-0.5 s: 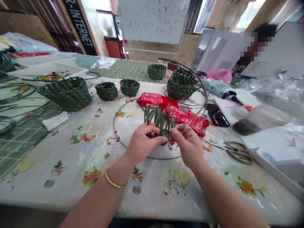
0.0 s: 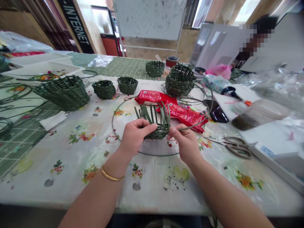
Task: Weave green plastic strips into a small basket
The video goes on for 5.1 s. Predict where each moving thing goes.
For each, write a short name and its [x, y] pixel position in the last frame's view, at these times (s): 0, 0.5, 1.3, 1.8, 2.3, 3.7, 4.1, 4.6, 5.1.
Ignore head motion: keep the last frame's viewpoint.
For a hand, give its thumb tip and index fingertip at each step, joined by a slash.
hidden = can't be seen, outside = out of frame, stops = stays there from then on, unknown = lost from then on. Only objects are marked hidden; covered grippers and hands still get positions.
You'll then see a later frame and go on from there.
partly woven green basket: [155, 124] [151, 123] [148, 122] [153, 124] [158, 126] [162, 129] [160, 128] [159, 128] [156, 127]
long green plastic strip: [205, 117] [204, 120] [202, 119] [194, 125] [200, 129] [193, 117] [192, 111] [193, 114] [194, 122]
left hand: [157, 125]/[151, 130] [162, 137]/[160, 128] [158, 137]/[156, 141] [160, 134]/[159, 136] [161, 136]/[159, 136] [165, 134]/[163, 131] [163, 138]/[164, 134] [164, 135]/[163, 133] [158, 128]/[157, 127]
right hand: [171, 128]/[172, 133] [171, 127]/[172, 132] [166, 133]/[166, 136] [168, 130]/[167, 132] [171, 132]/[168, 132] [175, 127]/[177, 137] [181, 124]/[173, 130] [182, 124]/[178, 128] [174, 125]/[173, 130]

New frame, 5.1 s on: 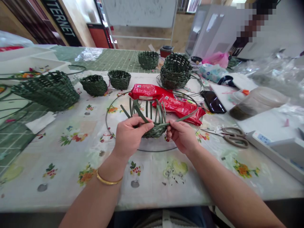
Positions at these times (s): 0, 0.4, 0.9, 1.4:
partly woven green basket: [151, 123] [150, 122] [152, 125] [153, 134]
left hand: [154, 123]/[152, 122] [156, 135]/[151, 129] [157, 136]/[151, 128] [152, 136]/[152, 123]
right hand: [171, 119]/[169, 125] [169, 120]/[173, 134] [164, 131]/[167, 131] [165, 136]/[163, 132]

